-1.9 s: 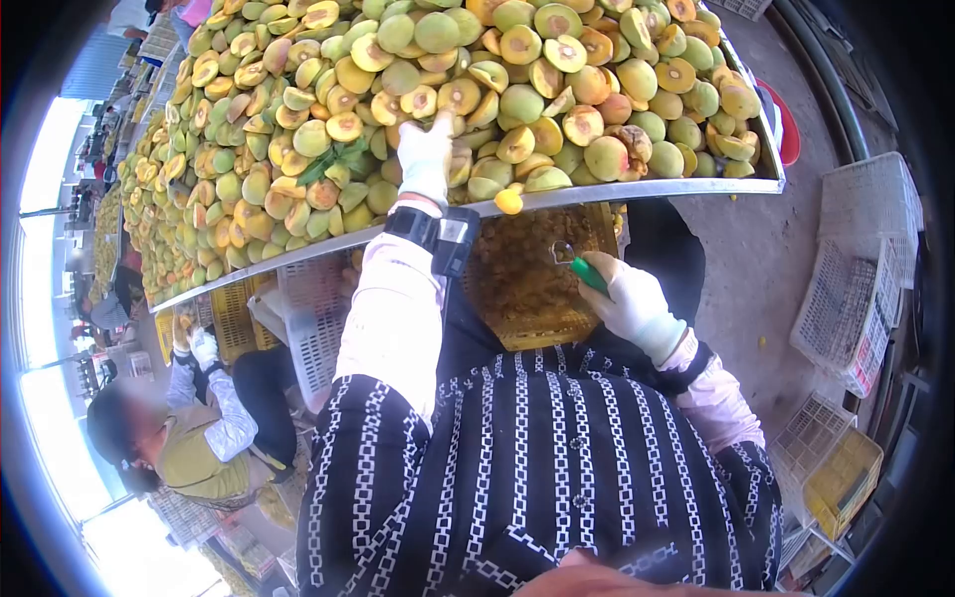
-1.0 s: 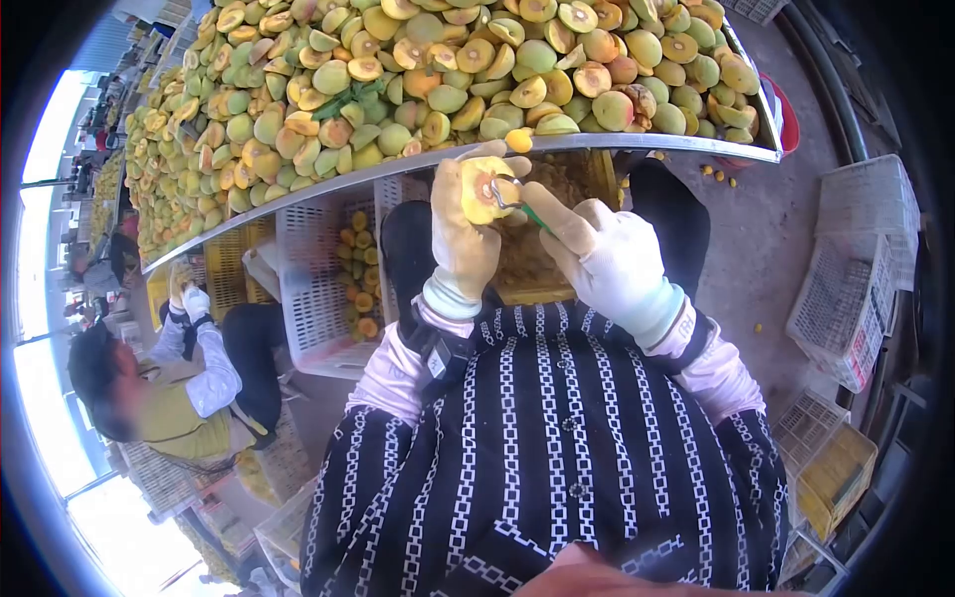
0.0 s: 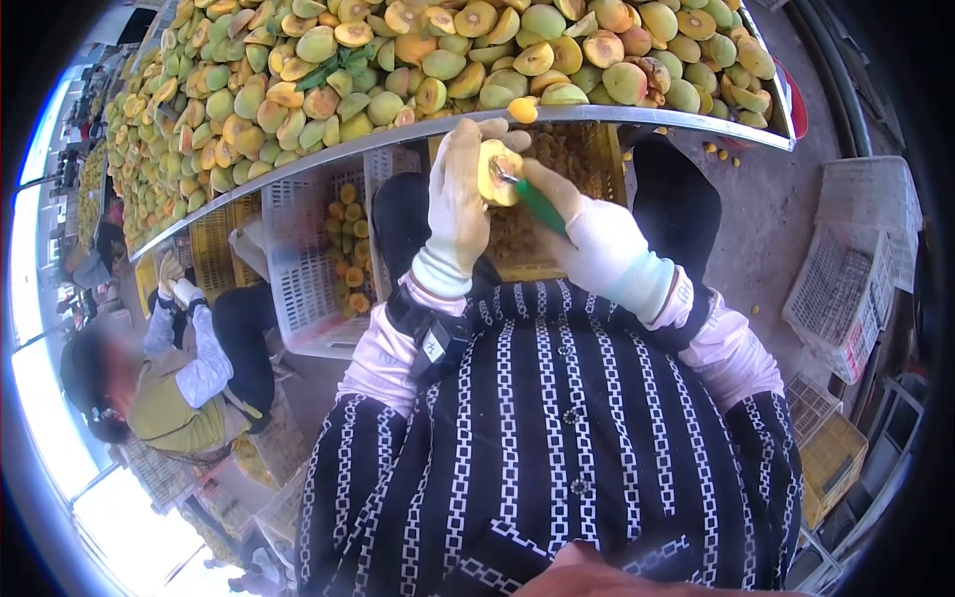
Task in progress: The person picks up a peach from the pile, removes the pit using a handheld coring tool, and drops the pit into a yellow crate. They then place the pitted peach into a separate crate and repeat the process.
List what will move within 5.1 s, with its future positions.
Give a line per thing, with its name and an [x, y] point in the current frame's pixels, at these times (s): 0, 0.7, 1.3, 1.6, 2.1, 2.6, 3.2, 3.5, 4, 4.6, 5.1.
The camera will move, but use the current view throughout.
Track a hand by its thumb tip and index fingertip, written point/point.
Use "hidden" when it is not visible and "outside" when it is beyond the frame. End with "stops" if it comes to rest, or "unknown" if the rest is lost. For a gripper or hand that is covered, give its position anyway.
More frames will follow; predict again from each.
green-handled coring tool: [534, 201] [523, 204] [533, 199] [554, 171] [521, 195] [543, 191] [538, 177] [531, 198] [535, 200] [527, 225] [536, 211]
yellow peach half: [498, 173] [497, 177] [500, 169] [485, 158] [479, 179] hidden hidden hidden hidden hidden hidden
peach half with leaf: hidden hidden hidden hidden hidden [309, 102] [324, 95] [454, 168] [505, 183] [498, 202] [501, 192]
left hand: [465, 129]/[513, 135] [477, 130]/[512, 141] [475, 127]/[513, 138] [446, 127]/[483, 127] [439, 135]/[485, 147] [322, 93]/[295, 70] [299, 118]/[322, 73] [410, 147]/[435, 120] [460, 153]/[500, 132] [476, 157]/[510, 163] [478, 157]/[508, 147]
right hand: [544, 231]/[535, 172] [527, 237]/[525, 209] [528, 227]/[553, 245] [550, 189]/[572, 180] [533, 210]/[542, 186] [544, 210]/[546, 178] [537, 204]/[532, 159] [538, 229]/[536, 170] [563, 227]/[558, 183] [540, 248]/[539, 217] [554, 235]/[556, 213]

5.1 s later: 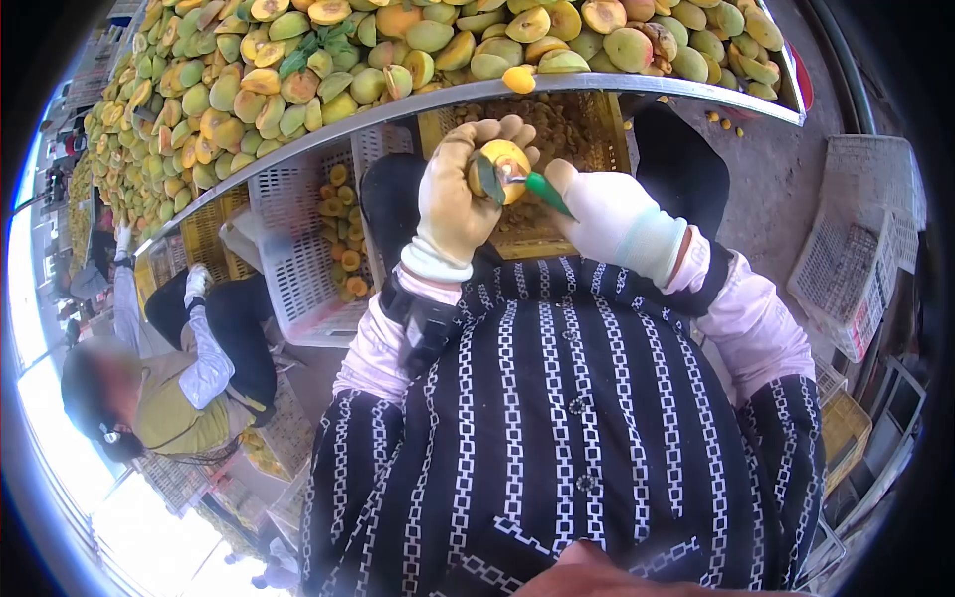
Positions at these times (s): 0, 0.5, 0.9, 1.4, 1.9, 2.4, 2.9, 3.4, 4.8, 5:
green-handled coring tool: [539, 188] [537, 191] [535, 197] [533, 191] [520, 188] [560, 200] [516, 202] [538, 117] [585, 163] [557, 164]
peach half with leaf: [500, 170] [507, 183] [507, 174] [503, 161] [500, 153] [469, 142] [470, 145] [495, 128] hidden hidden
yellow peach half: hidden hidden hidden hidden hidden hidden hidden hidden [324, 9] [301, 54]
left hand: [472, 133]/[505, 121] [480, 136]/[520, 145] [462, 128]/[507, 138] [468, 114]/[513, 126] [462, 112]/[503, 117] [428, 121]/[462, 113] [428, 126]/[464, 112] [492, 142]/[500, 107] [334, 3]/[300, 5] [288, 53]/[299, 34]
right hand: [559, 215]/[560, 190] [576, 197]/[568, 180] [541, 225]/[550, 200] [530, 238]/[531, 221] [518, 230]/[539, 237] [569, 228]/[568, 211] [513, 214]/[510, 191] [519, 147]/[521, 123] [578, 183]/[585, 149] [560, 187]/[551, 140]

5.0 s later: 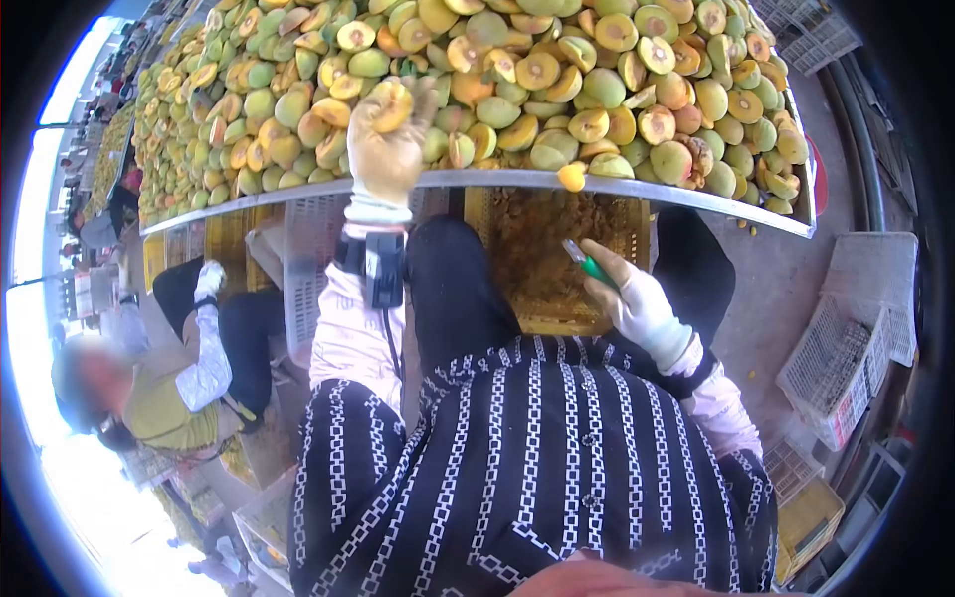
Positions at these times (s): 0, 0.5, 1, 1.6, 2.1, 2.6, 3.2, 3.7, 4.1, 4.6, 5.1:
green-handled coring tool: [594, 267] [588, 294] [586, 303] [555, 299] [538, 288] [570, 286] [596, 271] [615, 263] [604, 230] [642, 256] [638, 250]
yellow peach half: [388, 106] [524, 240] [543, 268] [527, 257] [514, 249] [484, 224] [369, 294] hidden hidden hidden hidden
yellow-green peach half: hidden [463, 157] [463, 157] [463, 157] [463, 157] [463, 157] [463, 157] [453, 145] [531, 216] [582, 256] [596, 266]
left hand: [375, 101]/[389, 84] [490, 208]/[552, 200] [512, 230]/[574, 243] [505, 235]/[540, 231] [492, 216]/[531, 229] [444, 203]/[492, 197] [350, 247]/[337, 231] [467, 136]/[450, 118] [493, 189]/[527, 158] [556, 232]/[586, 206] [612, 288]/[602, 218]
right hand: [592, 288]/[593, 246] [605, 319]/[596, 284] [582, 330]/[561, 283] [562, 321]/[543, 272] [539, 317]/[525, 271] [586, 300]/[544, 267] [591, 288]/[594, 244] [611, 281]/[613, 236] [581, 254]/[577, 222] [618, 266]/[612, 251] [621, 256]/[606, 240]

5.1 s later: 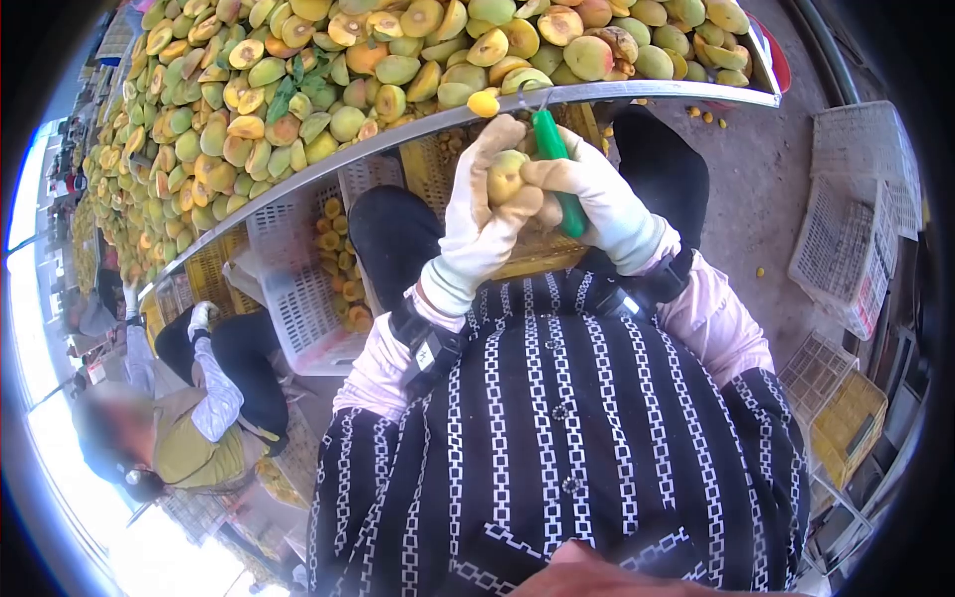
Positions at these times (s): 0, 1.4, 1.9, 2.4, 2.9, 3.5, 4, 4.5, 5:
green-handled coring tool: [552, 146] [492, 218] [491, 223] [498, 205] [471, 212] [457, 213] [447, 210] [457, 204] [473, 198]
yellow-green peach half: [507, 178] [444, 203] [450, 211] [450, 190] [437, 190] [425, 188] [416, 184] [423, 179] [455, 173]
left hand: [534, 196]/[503, 127] [425, 168]/[459, 171] [427, 165]/[471, 183] [417, 154]/[473, 156] [407, 163]/[454, 160] [398, 165]/[435, 162] [391, 165]/[425, 156] [391, 161]/[438, 149] [423, 149]/[470, 149]
right hand: [529, 157]/[517, 148] [498, 243]/[508, 219] [490, 241]/[475, 207] [491, 241]/[494, 229] [469, 253]/[480, 245] [460, 253]/[475, 255] [449, 254]/[472, 263] [454, 236]/[471, 247] [469, 232]/[475, 213]

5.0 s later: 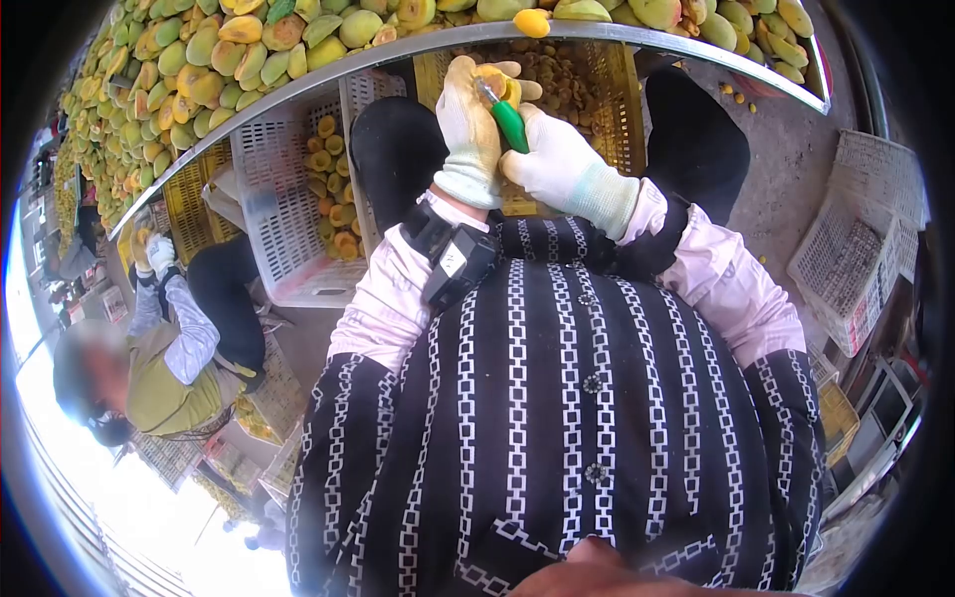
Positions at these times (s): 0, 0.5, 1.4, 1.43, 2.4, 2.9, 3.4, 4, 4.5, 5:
green-handled coring tool: [509, 122] [542, 122] [499, 117] [500, 118] [549, 94] [609, 106] [610, 115] [589, 55] [575, 94] [575, 90]
yellow-green peach half: [497, 88] [506, 89] [480, 79] [480, 80] [485, 83] hidden hidden hidden hidden hidden
large yellow peach half: hidden hidden hidden hidden hidden hidden outside [538, 62] [488, 81] [501, 79]
left hand: [458, 58]/[511, 68] [465, 56]/[512, 55] [428, 53]/[485, 54] [431, 53]/[487, 57] [455, 51]/[511, 53] [304, 163]/[301, 146] outside [534, 108]/[517, 21] [431, 53]/[479, 22] [439, 50]/[495, 24]
right hand: [500, 159]/[507, 139] [534, 165]/[543, 177] [493, 162]/[493, 165] [498, 161]/[498, 163] [527, 133]/[526, 144] [595, 125]/[605, 113] [606, 135]/[608, 95] [574, 67]/[549, 57] [559, 126]/[561, 68] [555, 113]/[572, 76]

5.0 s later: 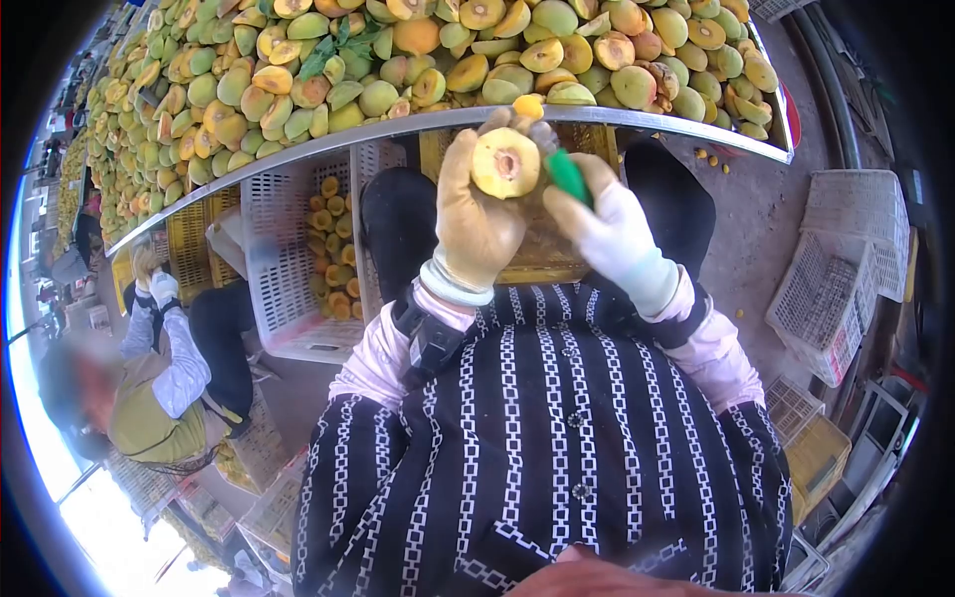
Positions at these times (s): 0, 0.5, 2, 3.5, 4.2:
green-handled coring tool: [564, 173] [549, 115] [532, 217] [501, 198] [503, 196]
large yellow peach half: [504, 163] [515, 154] [505, 192] [468, 175] [489, 159]
left hand: [457, 134]/[502, 114] [481, 124]/[529, 111] [478, 146]/[519, 155] [438, 131]/[485, 135] [453, 131]/[483, 124]
right hand: [547, 193]/[562, 160] [534, 142]/[540, 90] [532, 248]/[536, 210] [500, 240]/[514, 232] [493, 235]/[508, 249]

